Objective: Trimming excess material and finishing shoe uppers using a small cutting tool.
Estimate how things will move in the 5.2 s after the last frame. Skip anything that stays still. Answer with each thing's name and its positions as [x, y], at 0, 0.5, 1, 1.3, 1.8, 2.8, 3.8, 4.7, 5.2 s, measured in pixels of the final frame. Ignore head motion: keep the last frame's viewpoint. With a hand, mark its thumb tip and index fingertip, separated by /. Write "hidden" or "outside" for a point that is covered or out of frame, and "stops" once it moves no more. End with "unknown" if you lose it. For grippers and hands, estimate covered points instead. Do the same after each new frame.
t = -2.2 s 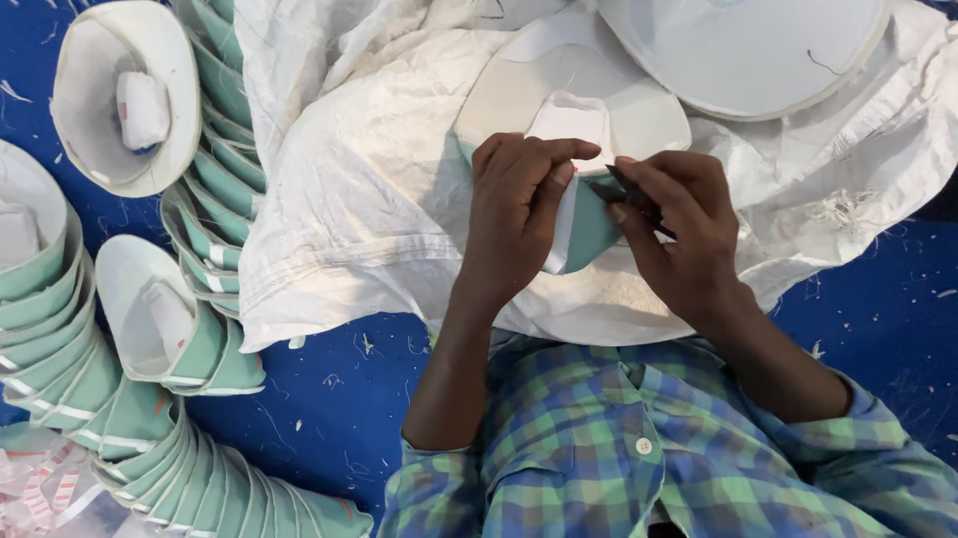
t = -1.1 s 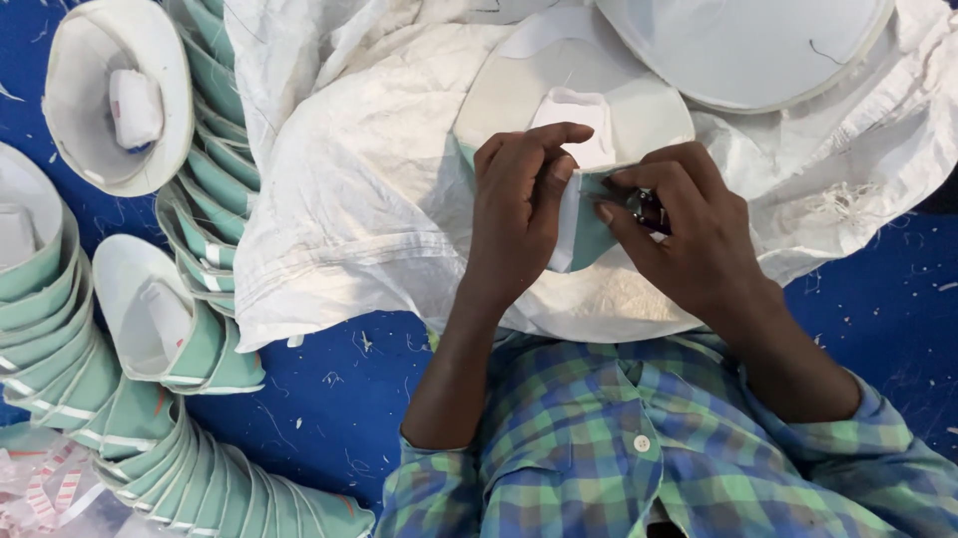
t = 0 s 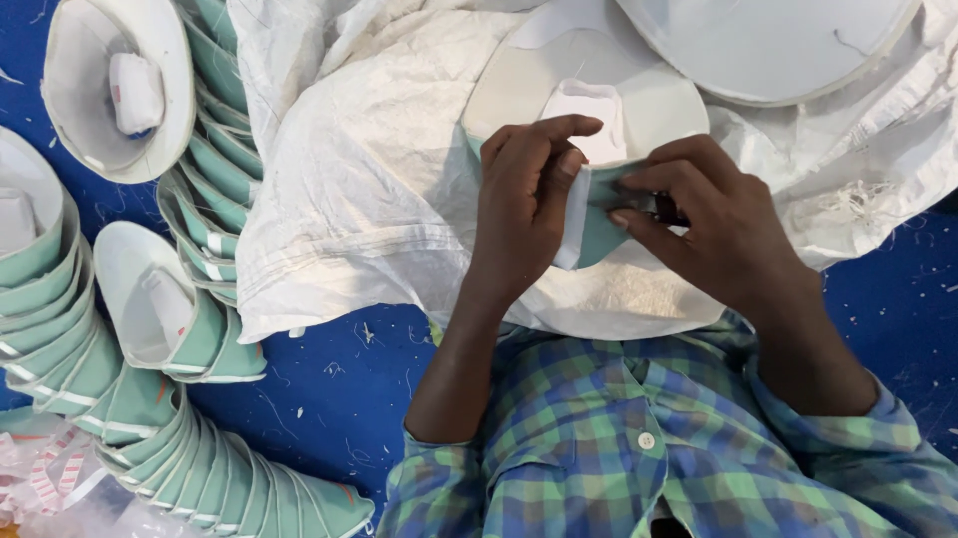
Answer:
black thread snips: [647, 202] [650, 203] [632, 191] [789, 122] [762, 154] [698, 170] [666, 205] [733, 147] [588, 237]
mint and white shoe upper: [584, 129] [586, 129] [584, 131] [579, 130] [596, 153] [606, 110] [628, 99] [604, 208] [580, 208]
left hand: [579, 155]/[596, 129] [584, 154]/[602, 131] [583, 153]/[604, 134] [558, 148]/[579, 122] [460, 223]/[467, 207] [577, 193]/[568, 185] [402, 133]/[349, 105] [479, 241]/[462, 192] [530, 221]/[534, 213]
right hand: [616, 224]/[634, 184] [617, 225]/[637, 184] [608, 208]/[627, 176] [739, 143]/[769, 112] [751, 119]/[764, 61] [684, 121]/[700, 48] [622, 228]/[653, 190] [675, 162]/[708, 81] [578, 261]/[586, 218]

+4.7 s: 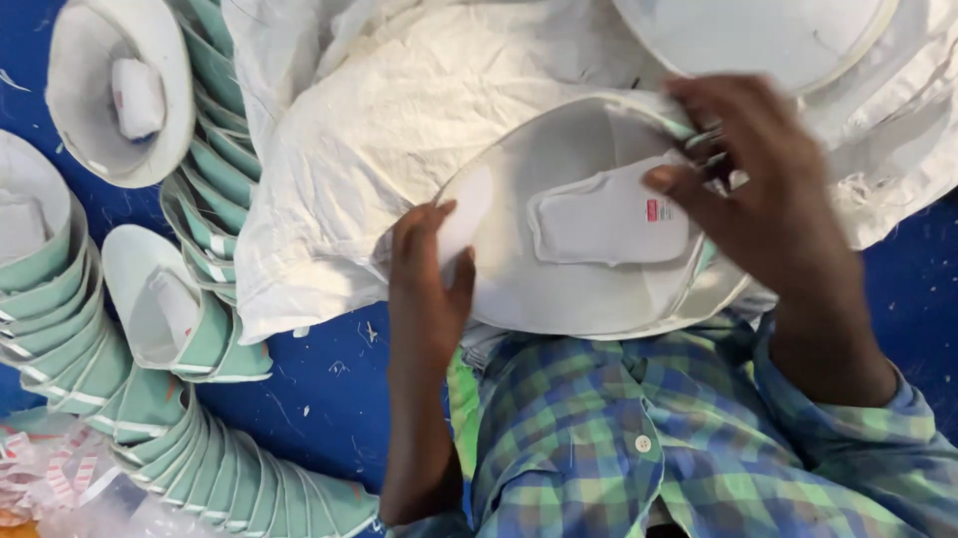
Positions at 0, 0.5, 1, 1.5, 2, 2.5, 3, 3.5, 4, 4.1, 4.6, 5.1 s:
black thread snips: [707, 149] [576, 242] [545, 240] [544, 242] [547, 245] [561, 246] [546, 215] [547, 207] [587, 208] [624, 206] [762, 162] [712, 145]
mint and white shoe upper: [584, 214] [565, 214] [553, 209] [559, 206] [558, 202] [565, 211] [570, 208] [569, 203] [569, 206] [569, 206] [547, 108] [558, 135]
left hand: [468, 250]/[449, 204] [518, 229]/[522, 221] [527, 233]/[526, 226] [532, 234]/[530, 228] [532, 235]/[526, 226] [539, 199]/[526, 203] [536, 192]/[530, 194] [536, 202]/[528, 200] [367, 115]/[286, 91] [478, 114]/[401, 53] [438, 138]/[422, 112] [394, 224]/[467, 153]
right hand: [652, 166]/[678, 87] [567, 267]/[573, 224] [558, 256]/[558, 239] [559, 257]/[555, 240] [568, 258]/[561, 241] [569, 259]/[570, 241] [555, 229]/[568, 212] [550, 226]/[564, 210] [569, 227]/[580, 205] [597, 224]/[614, 198] [734, 144]/[764, 71] [661, 147]/[676, 143]

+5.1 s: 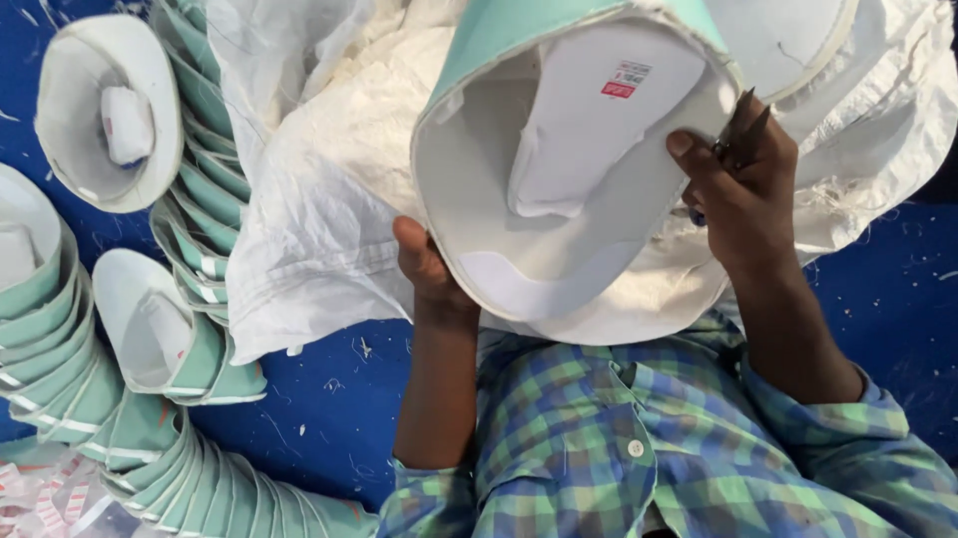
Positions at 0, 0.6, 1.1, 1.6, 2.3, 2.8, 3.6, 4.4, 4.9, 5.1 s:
black thread snips: [730, 145] [646, 228] [582, 241] [580, 230] [588, 264] [577, 262] [714, 171] [730, 246] [716, 235] [714, 237]
mint and white shoe upper: [572, 134] [428, 137] [464, 144] [466, 142] [505, 130] [519, 131] [550, 143] [676, 99] [646, 85] [642, 85]
left hand: [400, 225]/[475, 149] [422, 219]/[464, 112] [454, 219]/[479, 134] [468, 212]/[488, 123] [503, 197]/[486, 93] [533, 207]/[495, 94] [486, 189]/[510, 123] [518, 183]/[502, 135] [524, 184]/[519, 128] [522, 179]/[518, 123]
right hand: [677, 146]/[693, 142] [653, 208]/[627, 172] [573, 254]/[570, 225] [582, 251]/[578, 232] [565, 280]/[550, 229] [554, 276]/[557, 255] [682, 160]/[710, 110] [708, 170]/[721, 116] [706, 152]/[712, 107] [700, 153]/[705, 114]

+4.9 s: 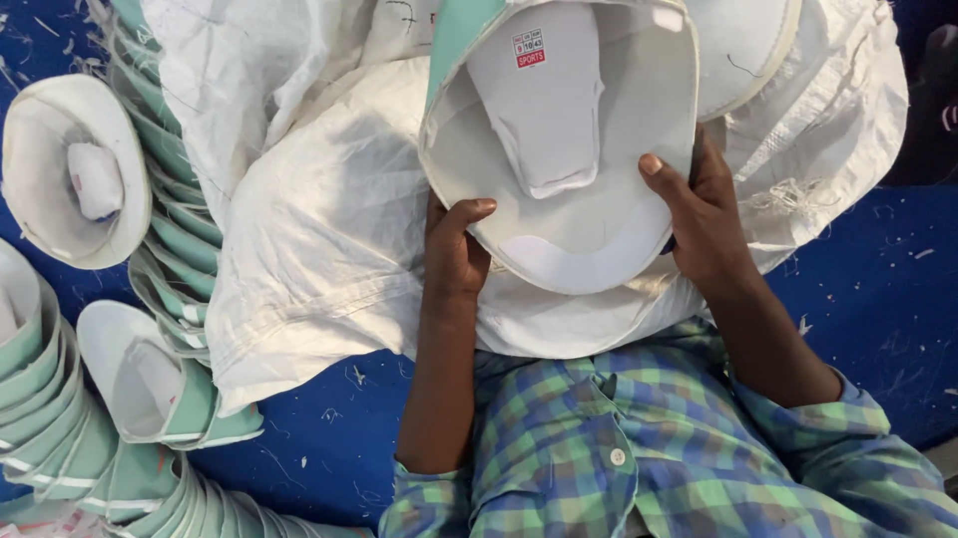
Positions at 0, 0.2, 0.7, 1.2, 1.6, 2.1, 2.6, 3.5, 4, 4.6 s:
black thread snips: [669, 239] [668, 241] [637, 207] [627, 206] [600, 231] hidden hidden outside outside outside
mint and white shoe upper: [557, 120] [558, 119] [532, 129] [523, 141] [452, 167] [585, 144] outside outside stops
mint and white shoe upper with loose black thread: [744, 42] [744, 42] [744, 42] [744, 42] [744, 42] [744, 42] [744, 42] [744, 42] outside hidden
left hand: [483, 206]/[475, 153] [480, 203]/[474, 148] [430, 213]/[465, 163] [394, 215]/[437, 167] [391, 205]/[444, 158] [425, 152]/[470, 110] [435, 131]/[465, 92] [470, 103]/[491, 52] [549, 14]/[553, 5] outside
right hand: [647, 162]/[652, 118] [643, 163]/[646, 125] [598, 190]/[607, 143] [591, 208]/[589, 180] [551, 222]/[559, 163] [718, 184]/[730, 120] [861, 169]/[890, 109] outside outside outside

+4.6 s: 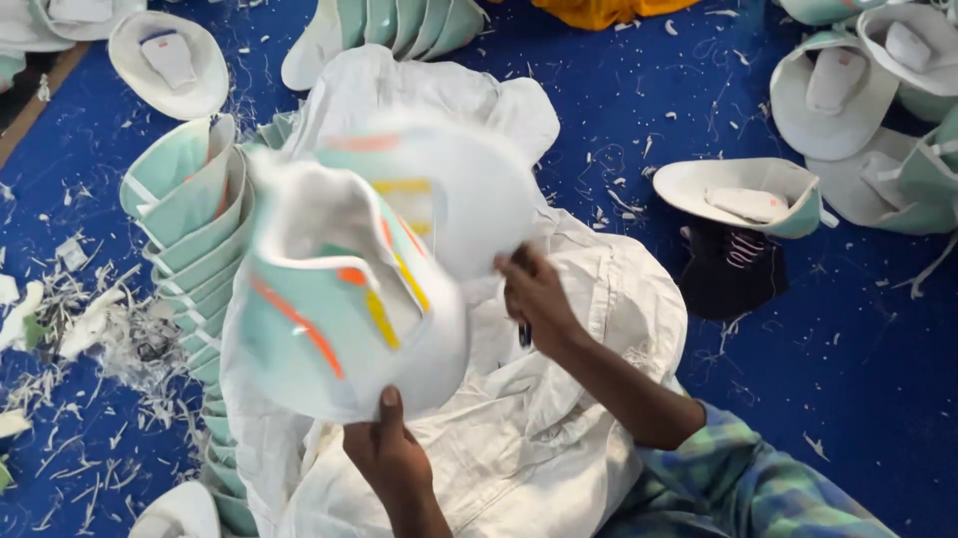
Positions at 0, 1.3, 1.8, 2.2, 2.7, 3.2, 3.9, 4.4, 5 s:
black thread snips: [524, 291] hidden hidden hidden hidden hidden [592, 382] [507, 438] [506, 442]
mint and white shoe upper with loose black thread: [352, 291] [366, 403] [366, 410] [376, 406] [374, 408] [463, 381] [478, 403] [472, 407] [478, 401]
mint and white shoe upper: [442, 187] [453, 319] [442, 327] [443, 331] [409, 378] stops
left hand: [388, 394]/[368, 373] [432, 447]/[407, 428] [386, 460]/[381, 431] [398, 462]/[392, 432] [404, 461]/[407, 434] [484, 472]/[474, 440] [498, 451]/[490, 423] [493, 451]/[489, 447] [495, 455]/[489, 451]
right hand: [500, 261]/[503, 264] [456, 376]/[442, 361] [472, 392]/[467, 374] [427, 385]/[419, 365] [443, 399]/[429, 380] [532, 372]/[524, 354] [586, 399]/[568, 358] [517, 448]/[504, 435] [516, 450]/[508, 445]

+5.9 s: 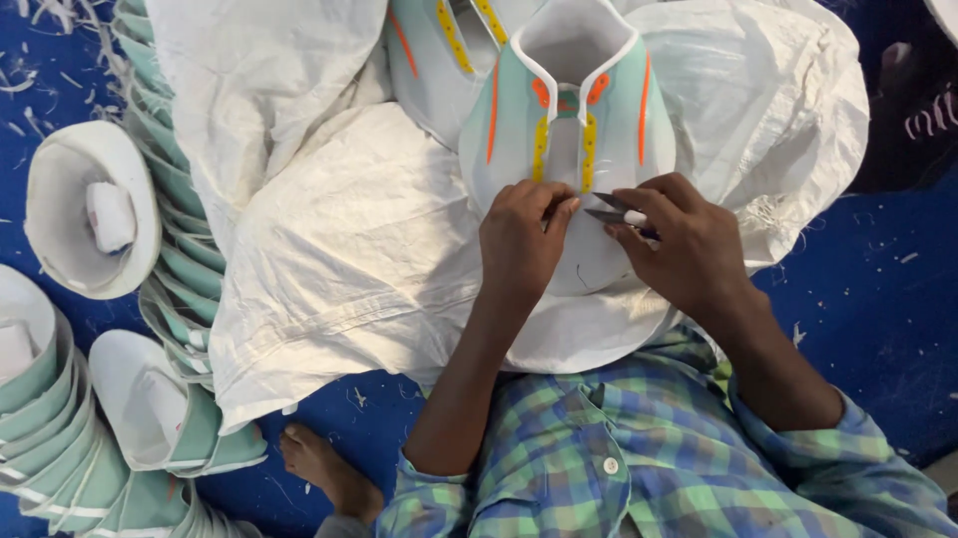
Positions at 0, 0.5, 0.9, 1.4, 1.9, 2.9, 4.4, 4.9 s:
black thread snips: [629, 217] [606, 214] [662, 193] [667, 188] [684, 178] [653, 170] [610, 122] [664, 145]
mint and white shoe upper with loose black thread: [569, 146] [571, 151] [571, 157] [578, 150] [566, 154] [563, 154] [562, 170] [583, 74]
left hand: [577, 202]/[568, 190] [577, 211]/[570, 208] [294, 183]/[201, 181] [590, 135]/[581, 92] [567, 229]/[544, 228] [568, 298]/[565, 294] [461, 210]/[404, 163] [508, 235]/[504, 193]
right hand: [611, 231]/[619, 198] [606, 221]/[606, 214] [640, 214]/[653, 181] [643, 205]/[658, 169] [651, 189]/[679, 143] [617, 178]/[627, 141] [579, 130]/[593, 112] [610, 162]/[627, 87]

